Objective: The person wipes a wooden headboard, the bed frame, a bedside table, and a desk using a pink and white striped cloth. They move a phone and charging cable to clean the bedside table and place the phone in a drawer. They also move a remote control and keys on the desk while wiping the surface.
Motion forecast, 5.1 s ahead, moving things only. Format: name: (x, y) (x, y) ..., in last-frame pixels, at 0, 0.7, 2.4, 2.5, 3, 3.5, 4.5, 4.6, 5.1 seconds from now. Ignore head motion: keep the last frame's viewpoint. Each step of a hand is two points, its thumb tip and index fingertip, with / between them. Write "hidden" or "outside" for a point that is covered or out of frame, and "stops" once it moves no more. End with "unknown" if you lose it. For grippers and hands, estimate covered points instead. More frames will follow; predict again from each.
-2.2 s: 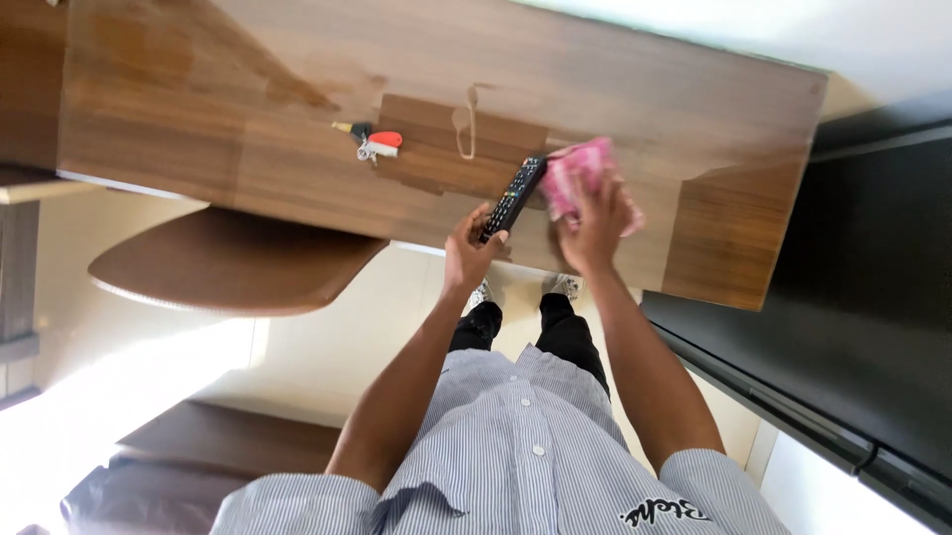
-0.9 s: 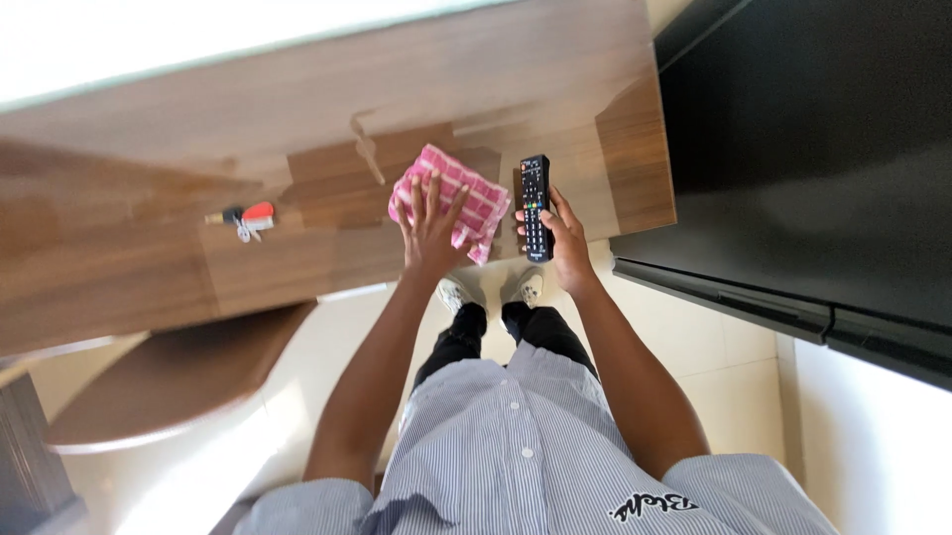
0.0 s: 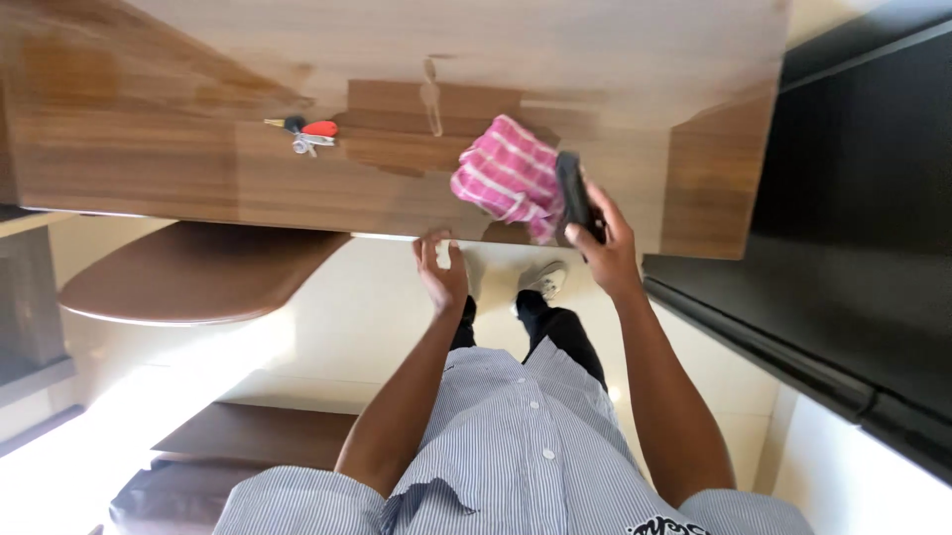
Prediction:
black remote control: (576, 198) (431, 270) (425, 245) (425, 245) hidden hidden hidden hidden hidden
cream desk drawer: (476, 242) (410, 229) (429, 249) (418, 253) (439, 214) stops
brown wooden chair: (201, 272) (201, 272) (240, 341) (229, 335) (184, 285) (186, 298) (307, 307) (331, 313) (347, 303)
left hand: (457, 243)/(449, 232) (397, 246)/(399, 245) (227, 405)/(238, 399) (234, 398)/(248, 397) (273, 322)/(237, 323) (241, 363)/(236, 355) (369, 332)/(371, 329) (342, 353)/(330, 365) (346, 325)/(290, 354)
right hand: (566, 231)/(585, 187) (444, 297)/(435, 263) (411, 271)/(378, 253) (391, 316)/(353, 299) (299, 308)/(275, 299) (319, 326)/(300, 289) (425, 315)/(386, 304) (446, 322)/(403, 311) (465, 312)/(427, 300)

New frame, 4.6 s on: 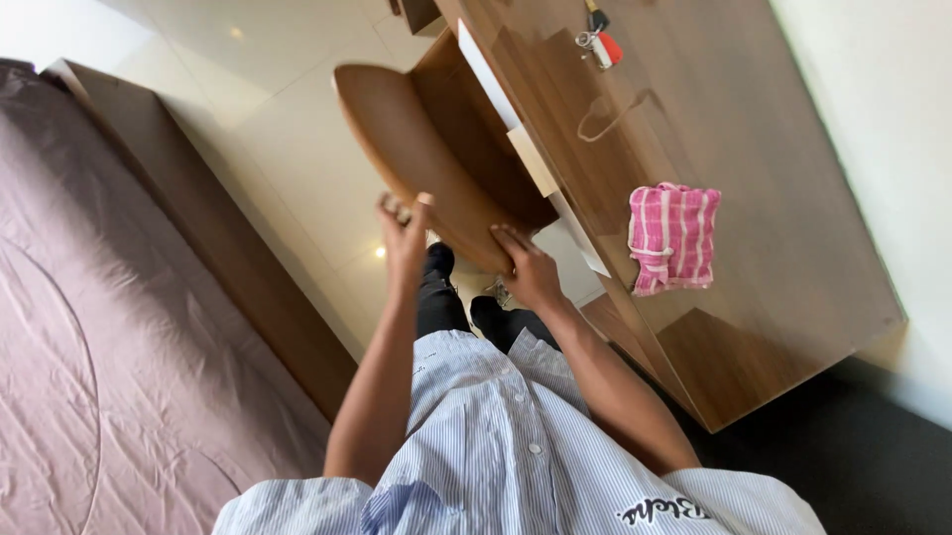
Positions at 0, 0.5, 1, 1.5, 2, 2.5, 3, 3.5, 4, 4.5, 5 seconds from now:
pink and white striped cloth: (674, 238) (674, 238) (675, 227) (673, 249) (675, 256) (697, 265) (696, 265) (653, 228) (654, 208) (656, 180) (647, 176)
brown wooden chair: (439, 160) (462, 169) (474, 136) stops
left hand: (426, 198)/(389, 192) (446, 182)/(390, 150) (523, 161)/(527, 102) (538, 176)/(560, 148) (547, 180)/(568, 156) (599, 212)/(617, 193) (625, 221)/(635, 206) (619, 212)/(657, 176) (638, 182)/(668, 139) (637, 168)/(675, 139) (633, 147)/(660, 121)
right hand: (509, 265)/(497, 224) (536, 275)/(526, 238) (629, 239)/(679, 208) (621, 229)/(655, 206) (628, 234)/(667, 220) (651, 255)/(701, 255) (659, 242)/(716, 244) (644, 233)/(688, 218) (625, 206)/(665, 185) (617, 199)/(650, 166) (621, 196)/(656, 161)

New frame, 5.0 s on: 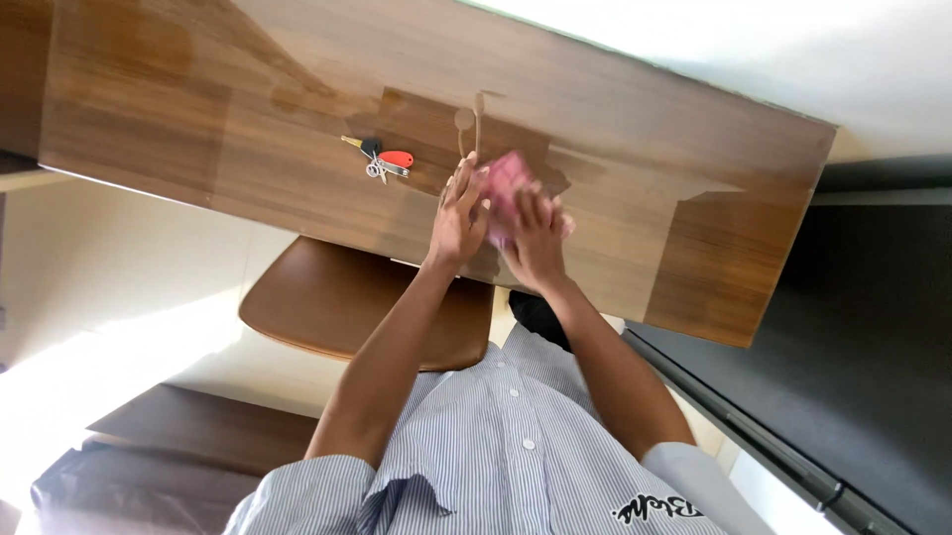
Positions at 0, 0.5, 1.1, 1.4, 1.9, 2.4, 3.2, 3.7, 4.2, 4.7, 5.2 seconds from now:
pink and white striped cloth: (521, 199) (518, 255) (609, 240) (581, 195) (629, 187) (623, 176) (669, 114) (677, 142) (673, 169) (674, 177) (667, 189)
left hand: (483, 205)/(485, 170) (497, 231)/(506, 196) (528, 246)/(542, 212) (552, 226)/(562, 185) (593, 205)/(621, 161) (586, 212)/(578, 174) (564, 221)/(552, 189) (540, 240)/(541, 209) (516, 234)/(522, 203) (530, 241)/(532, 212) (580, 234)/(585, 200)
right hand: (514, 232)/(512, 193) (515, 270)/(520, 230) (596, 276)/(614, 231) (567, 214)/(603, 181) (600, 232)/(651, 179) (604, 216)/(618, 175) (637, 153)/(654, 122) (633, 165)/(661, 136) (629, 185)/(657, 160) (630, 206)/(656, 177) (631, 211)/(679, 180)

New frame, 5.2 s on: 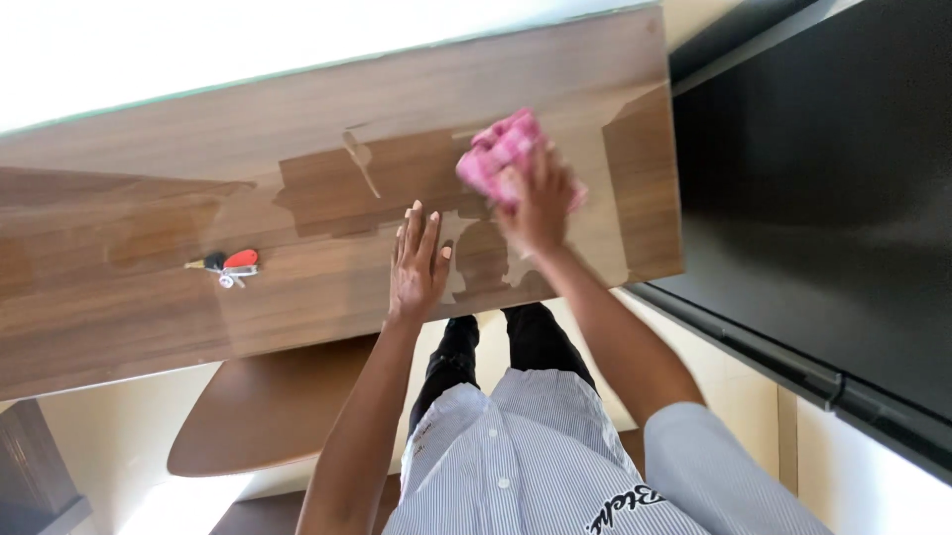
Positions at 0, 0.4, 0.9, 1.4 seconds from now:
pink and white striped cloth: (515, 162) (551, 142) (575, 126) (579, 100)
left hand: (447, 250)/(434, 217) (484, 227)/(474, 195) (507, 217)/(493, 184) (507, 208)/(488, 173)
right hand: (498, 198)/(516, 151) (540, 179)/(526, 149) (557, 166)/(561, 117) (566, 140)/(570, 88)

